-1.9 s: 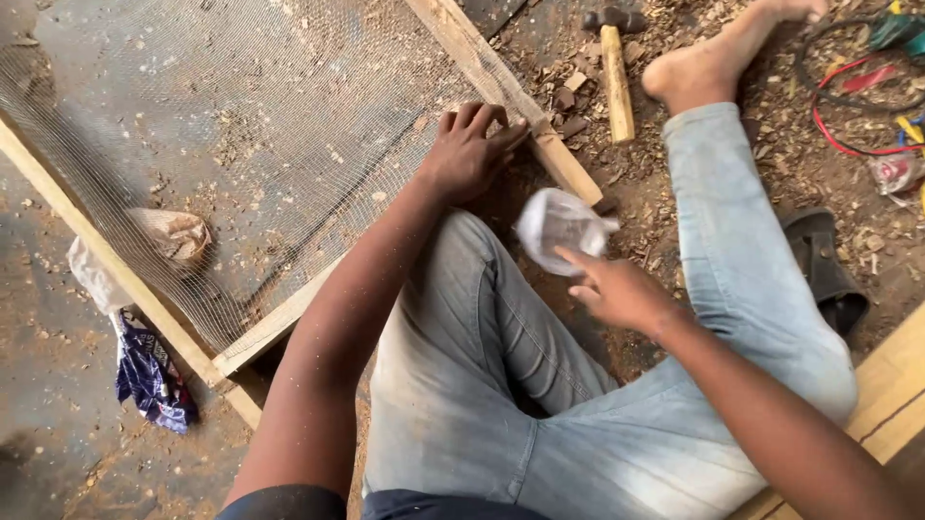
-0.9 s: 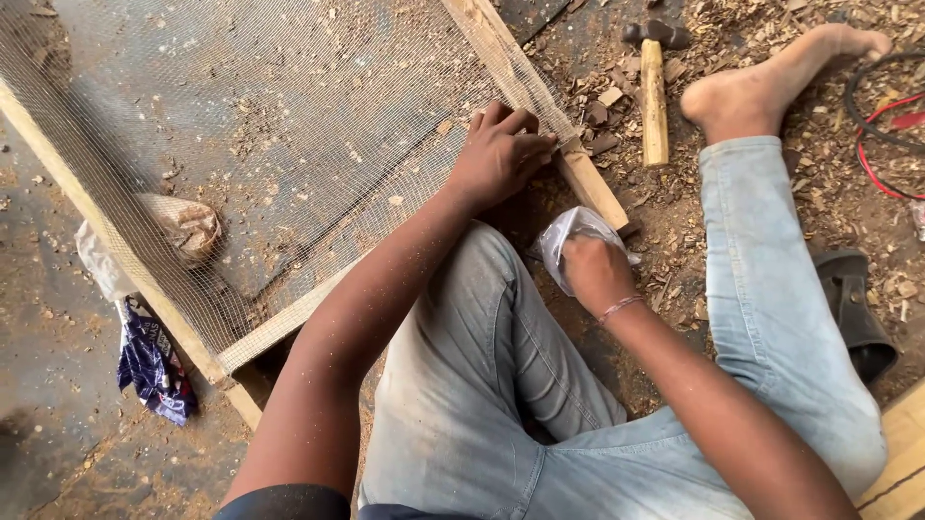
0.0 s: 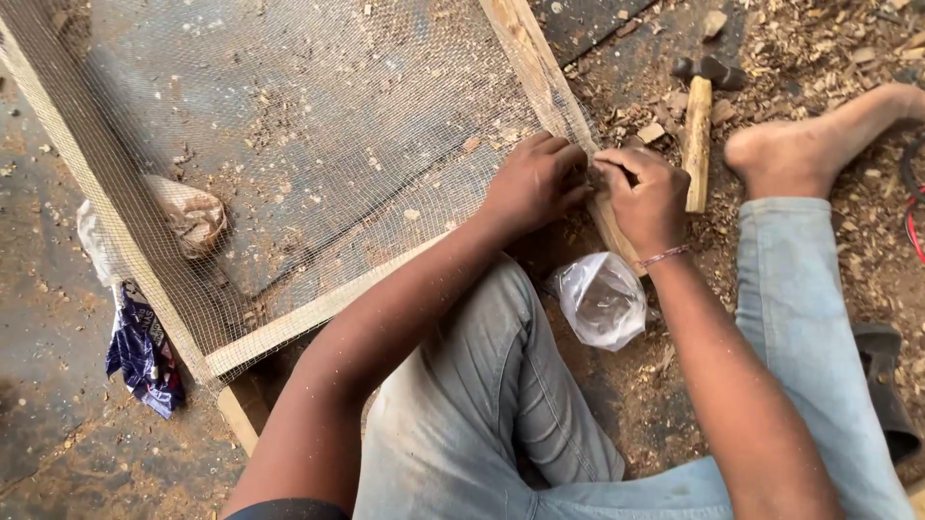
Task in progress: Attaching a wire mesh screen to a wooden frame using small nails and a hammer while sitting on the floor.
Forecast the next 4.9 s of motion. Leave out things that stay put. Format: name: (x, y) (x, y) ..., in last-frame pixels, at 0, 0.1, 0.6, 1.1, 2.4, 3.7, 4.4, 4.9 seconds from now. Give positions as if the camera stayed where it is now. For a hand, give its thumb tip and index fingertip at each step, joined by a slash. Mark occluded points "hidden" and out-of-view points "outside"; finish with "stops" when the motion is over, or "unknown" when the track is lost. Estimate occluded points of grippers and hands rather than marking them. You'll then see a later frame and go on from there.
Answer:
ball-peen hammer with wooden handle: (699, 124) (699, 124) (699, 124) (690, 119) (630, 209) (620, 212) (738, 205) (613, 228)
left hand: (585, 195)/(576, 167) (585, 190)/(576, 163) (589, 178)/(588, 159) (584, 178)/(583, 169) (586, 189)/(584, 182) (591, 206)/(573, 158) (590, 209)/(581, 143) (587, 213)/(580, 146)
right hand: (600, 163)/(599, 154) (598, 160)/(597, 152) (606, 171)/(598, 156) (656, 162)/(711, 111) (625, 266)/(652, 215) (624, 266)/(648, 209) (697, 279)/(755, 219) (628, 280)/(642, 229)

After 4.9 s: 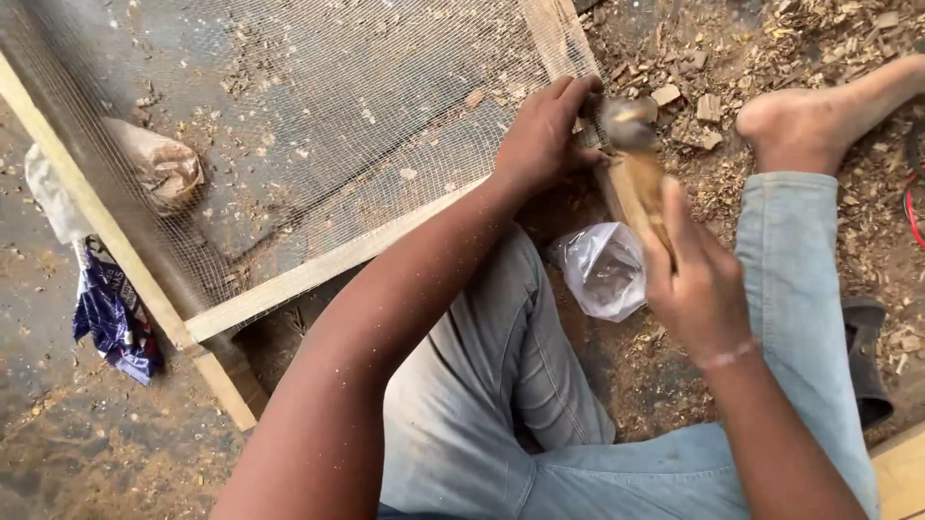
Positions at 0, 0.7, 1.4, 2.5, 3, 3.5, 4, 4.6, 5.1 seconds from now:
ball-peen hammer with wooden handle: (645, 176) (720, 129) (660, 156) (664, 158) (661, 151) (661, 147) (661, 151) (626, 168) (610, 173)
left hand: (601, 160)/(599, 82) (605, 157)/(604, 84) (606, 160)/(600, 79) (614, 271)/(611, 264) (615, 239)/(627, 235) (538, 150)/(560, 134) (548, 147)/(549, 138) (541, 155)/(546, 142) (536, 160)/(531, 137)
right hand: (652, 233)/(674, 178) (704, 201)/(748, 135) (662, 211)/(686, 146) (663, 210)/(687, 144) (660, 207)/(683, 144) (658, 205)/(686, 139) (656, 212)/(684, 145) (624, 233)/(648, 170) (611, 239)/(638, 172)

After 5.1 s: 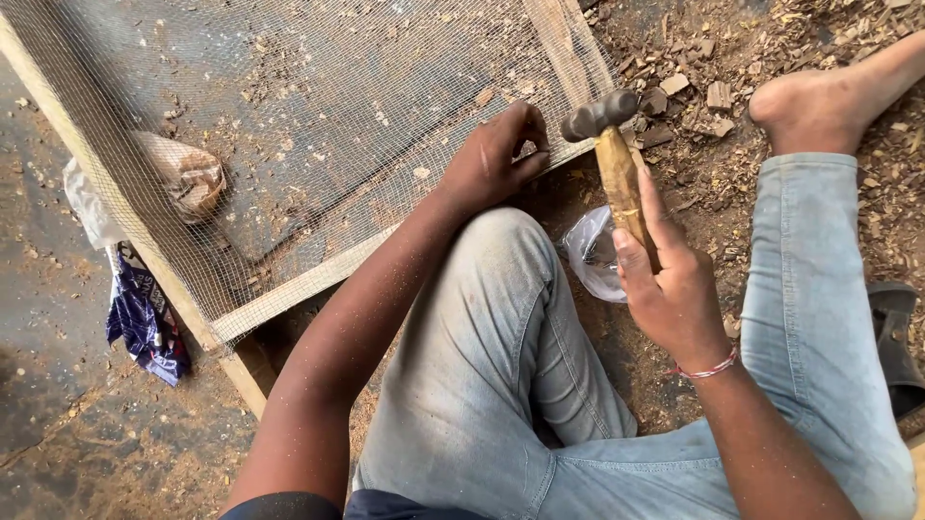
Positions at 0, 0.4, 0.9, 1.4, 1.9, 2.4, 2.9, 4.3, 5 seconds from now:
ball-peen hammer with wooden handle: (617, 169) (633, 158) (700, 150) (750, 144) (775, 117) (800, 97) (691, 124) (679, 138) (831, 157)
left hand: (542, 157)/(538, 134) (544, 152)/(528, 128) (550, 168)/(533, 123) (554, 179)/(530, 122) (553, 180)/(522, 94) (548, 178)/(523, 110) (550, 185)/(531, 121) (442, 240)/(460, 191) (456, 236)/(476, 191)
right hand: (619, 235)/(645, 167) (630, 233)/(662, 160) (675, 232)/(736, 162) (681, 236)/(750, 156) (673, 233)/(708, 147) (702, 220)/(725, 156) (668, 217)/(706, 133) (708, 193)/(671, 191) (647, 259)/(659, 214)

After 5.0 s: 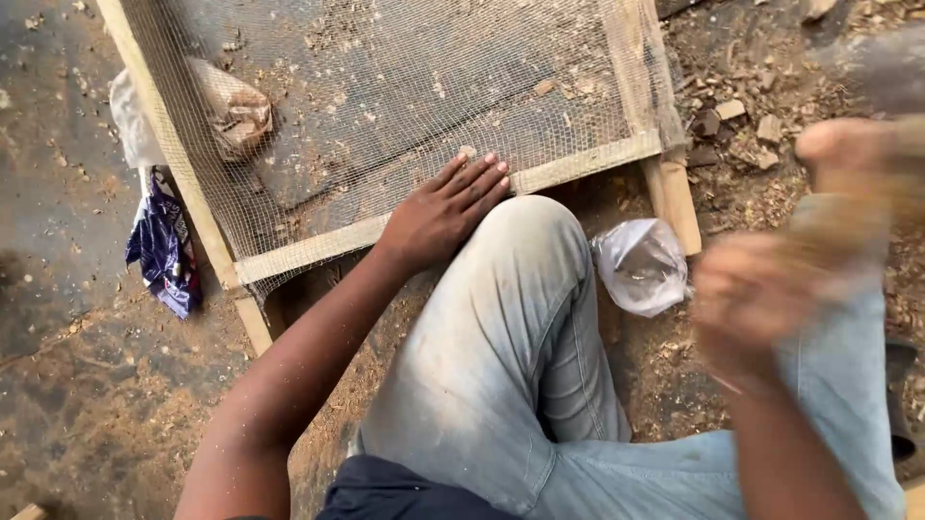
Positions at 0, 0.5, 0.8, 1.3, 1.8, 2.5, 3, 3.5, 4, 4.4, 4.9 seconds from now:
ball-peen hammer with wooden handle: (860, 188) (683, 154) (700, 147) (714, 143) (712, 144) (720, 142) (718, 138) (720, 140) (716, 140) (584, 194) (535, 205)
wire mesh screen: (387, 92) (387, 92) (387, 92) (387, 92) (387, 92) (387, 92) (419, 107) stops
left hand: (484, 221)/(509, 178) (490, 218)/(506, 172) (488, 199)/(511, 156) (648, 277)/(649, 277) (650, 284)/(638, 277) (542, 156)/(545, 148) (500, 174)/(495, 159) (496, 177)/(497, 157) (492, 180)/(499, 161) (485, 178)/(482, 148) (483, 185)/(467, 156)
right hand: (664, 265)/(682, 223) (697, 197)/(756, 152) (685, 202)/(728, 135) (704, 198)/(741, 143) (701, 197)/(736, 140) (706, 197)/(744, 138) (703, 193)/(742, 137) (706, 194)/(746, 137) (701, 192)/(741, 136) (584, 260)/(614, 189) (534, 281)/(558, 213)

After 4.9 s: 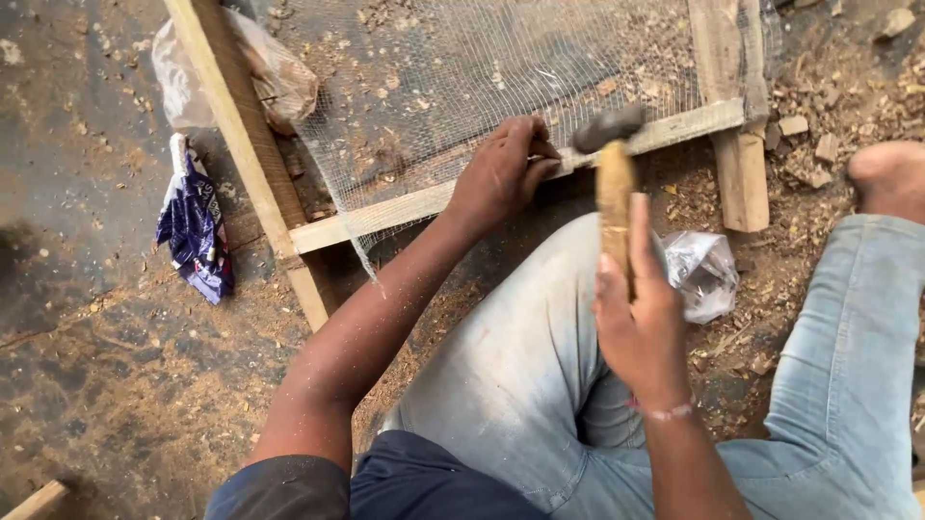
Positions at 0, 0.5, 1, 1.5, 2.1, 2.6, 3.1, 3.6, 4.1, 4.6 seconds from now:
ball-peen hammer with wooden handle: (616, 188) (684, 193) (826, 232) (779, 205) (605, 193) (577, 206) (611, 189) (615, 177) (749, 144) (684, 213)
wire mesh screen: (499, 72) (499, 72) (499, 72) (499, 72) (499, 72) (499, 72) (499, 72) (499, 72) (499, 72) (551, 21)
left hand: (550, 163)/(539, 131) (547, 180)/(534, 132) (547, 188)/(519, 145) (549, 187)/(522, 147) (546, 193)/(522, 151) (542, 189)/(513, 149) (523, 195)/(507, 158) (527, 192)/(510, 159) (569, 133)/(561, 103) outside
right hand: (603, 264)/(638, 199) (618, 289)/(693, 226) (607, 294)/(657, 235) (655, 285)/(752, 247) (636, 251)/(642, 230) (569, 270)/(595, 210) (652, 234)/(665, 181) (645, 196)/(637, 145) (762, 194)/(776, 141) (696, 246)/(702, 213)

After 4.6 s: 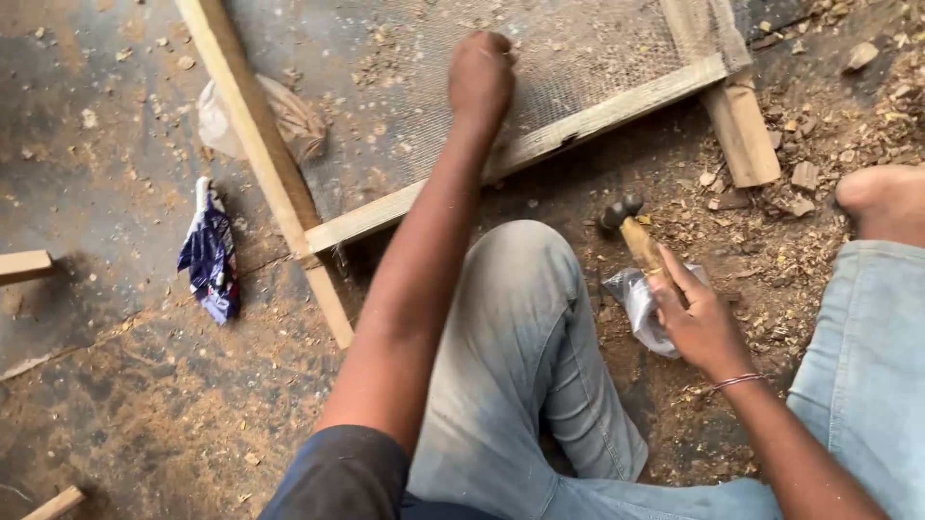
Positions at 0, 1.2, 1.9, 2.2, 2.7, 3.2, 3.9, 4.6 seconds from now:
ball-peen hammer with wooden handle: (642, 247) (656, 245) (661, 248) (661, 250) (652, 254) (467, 217) (465, 228) (531, 334)
wire mesh screen: (499, 72) (465, 96) stops
left hand: (507, 51)/(507, 47) (436, 197)/(442, 180) (445, 189)/(442, 181) (446, 195)/(442, 183) (443, 198)/(448, 182) (440, 196)/(422, 165) (440, 199)/(421, 176) (455, 209)/(411, 174)
right hand: (652, 281)/(662, 247) (661, 285)/(669, 249) (668, 284)/(672, 251) (666, 285)/(671, 252) (652, 299)/(666, 257) (461, 294)/(489, 223) (455, 304)/(492, 236) (454, 382)/(559, 344)

